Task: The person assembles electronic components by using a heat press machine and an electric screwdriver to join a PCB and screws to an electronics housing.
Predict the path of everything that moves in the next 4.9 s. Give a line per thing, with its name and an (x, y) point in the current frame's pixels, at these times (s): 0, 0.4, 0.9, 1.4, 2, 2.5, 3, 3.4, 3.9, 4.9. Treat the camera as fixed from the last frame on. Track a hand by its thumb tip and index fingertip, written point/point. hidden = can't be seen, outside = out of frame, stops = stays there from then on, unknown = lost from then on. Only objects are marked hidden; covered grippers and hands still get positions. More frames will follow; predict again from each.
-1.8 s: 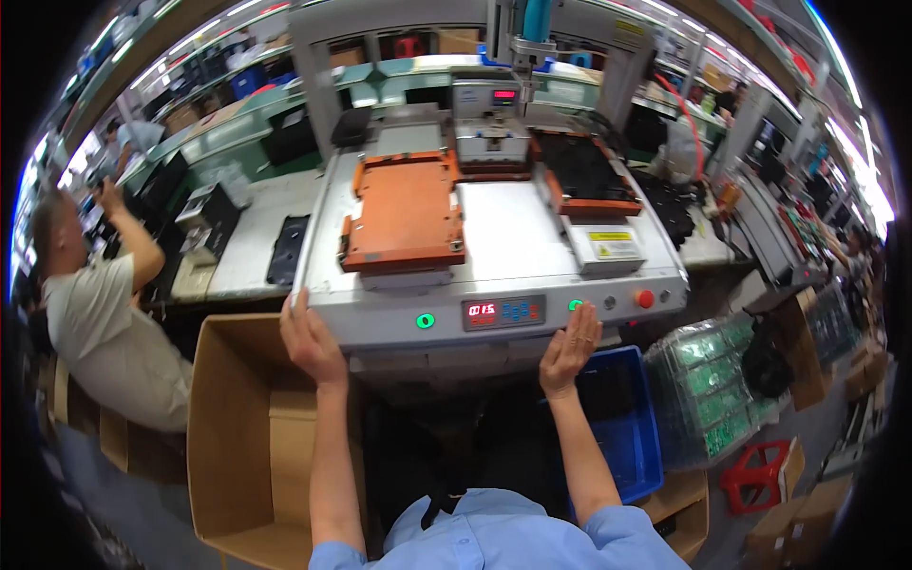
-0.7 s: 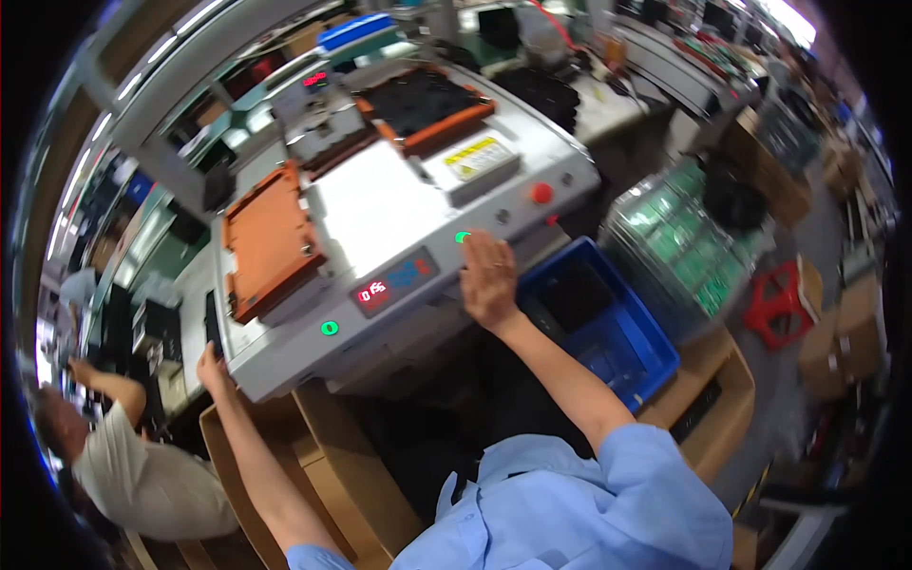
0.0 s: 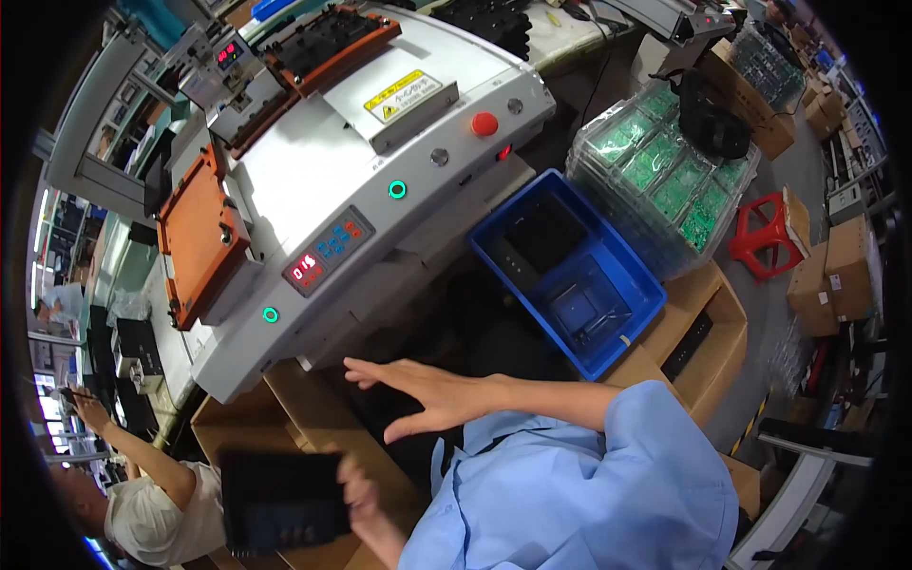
black ribbed electronics housing: (285, 500) (414, 401) (418, 382) (427, 381) (424, 390) (415, 402) (388, 397) (413, 401) (440, 395) (433, 388)
small clear plastic insert: hidden hidden hidden hidden hidden (560, 272) (404, 341) (425, 341) hidden hidden
left hand: (307, 479)/(319, 457) (384, 424)/(418, 417) (397, 424)/(385, 402) (413, 421)/(407, 403) (420, 416)/(415, 400) (392, 408)/(395, 402) (378, 409)/(379, 406) (403, 405)/(399, 398) (412, 394)/(402, 376) (425, 386)/(413, 363)
right hand: (390, 425)/(354, 353) (452, 386)/(433, 372) (552, 322)/(558, 315) (583, 320)/(588, 314) (590, 308)/(595, 308) (566, 279)/(564, 273) (424, 346)/(414, 334) (440, 343)/(433, 335) (459, 342)/(458, 337) (527, 192)/(534, 183)

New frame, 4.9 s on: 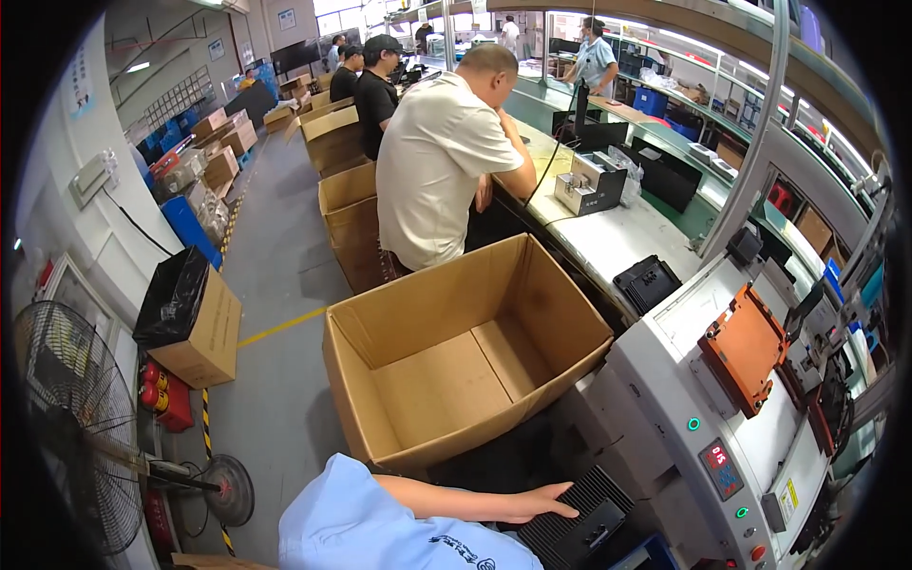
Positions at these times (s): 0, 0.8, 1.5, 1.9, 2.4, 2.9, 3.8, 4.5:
black ribbed electronics housing: (577, 522) (561, 511) (560, 513) (560, 515) (550, 522) (553, 521) (583, 514) (569, 510)
small black cover panel: outside outside outside outside (557, 537) (563, 532) hidden hidden
left hand: (577, 513)/(590, 500) (561, 508)/(574, 489) unknown
right hand: (658, 569)/outside outside outside outside (532, 569)/(557, 537) (541, 563)/(565, 531) (605, 540)/(594, 526) (594, 548)/(581, 534)

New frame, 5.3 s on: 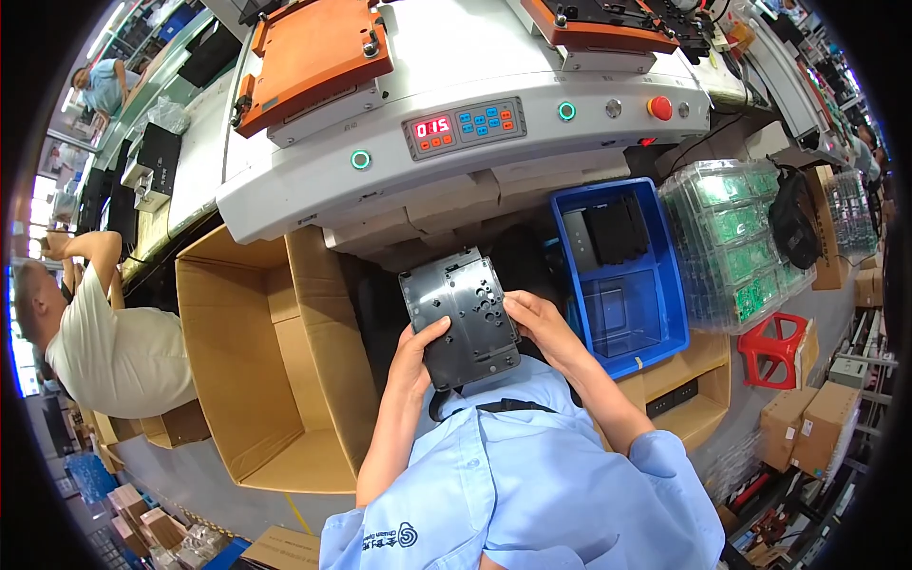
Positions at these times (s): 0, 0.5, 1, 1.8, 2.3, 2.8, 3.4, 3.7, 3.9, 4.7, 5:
black ribbed electronics housing: (459, 321) (466, 309) (357, 1) (340, 30) (323, 32) stops
left hand: (446, 320)/(446, 308) (444, 322)/(446, 294) (360, 312)/(335, 289) (341, 334)/(325, 325) stops
right hand: (509, 301)/(492, 302) (511, 299)/(507, 287) outside (381, 3)/(409, 16) (381, 49)/(403, 44) outside outside outside (359, 220)/(359, 159) (365, 218)/(362, 178) (358, 210)/(359, 168)

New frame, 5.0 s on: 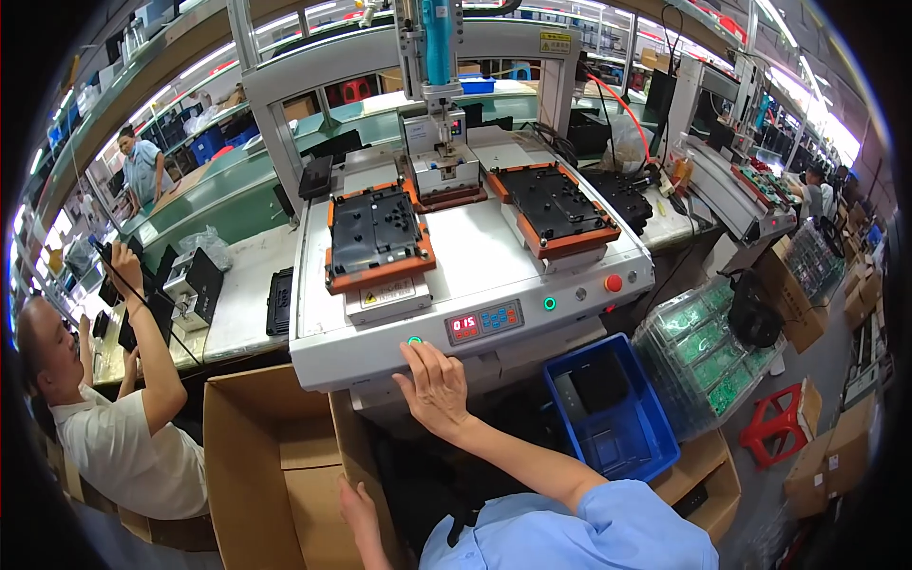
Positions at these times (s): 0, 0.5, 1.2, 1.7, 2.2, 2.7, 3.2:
black ribbed electronics housing: (551, 202) (551, 202) (551, 202) (553, 206) (598, 163) (623, 218) (606, 151)
left hand: (360, 486)/(344, 475) (358, 486)/(344, 477) (367, 496)/(353, 492) (368, 511)/(349, 504) (369, 511)/(347, 506) (433, 531)/(421, 532) (434, 512)/(423, 511)
right hand: (400, 379)/(407, 347) (563, 315)/(566, 294) (575, 167)/(580, 175) (581, 213)/(588, 222) (620, 184)/(626, 182) (644, 212)/(650, 208) (552, 219)/(540, 213)

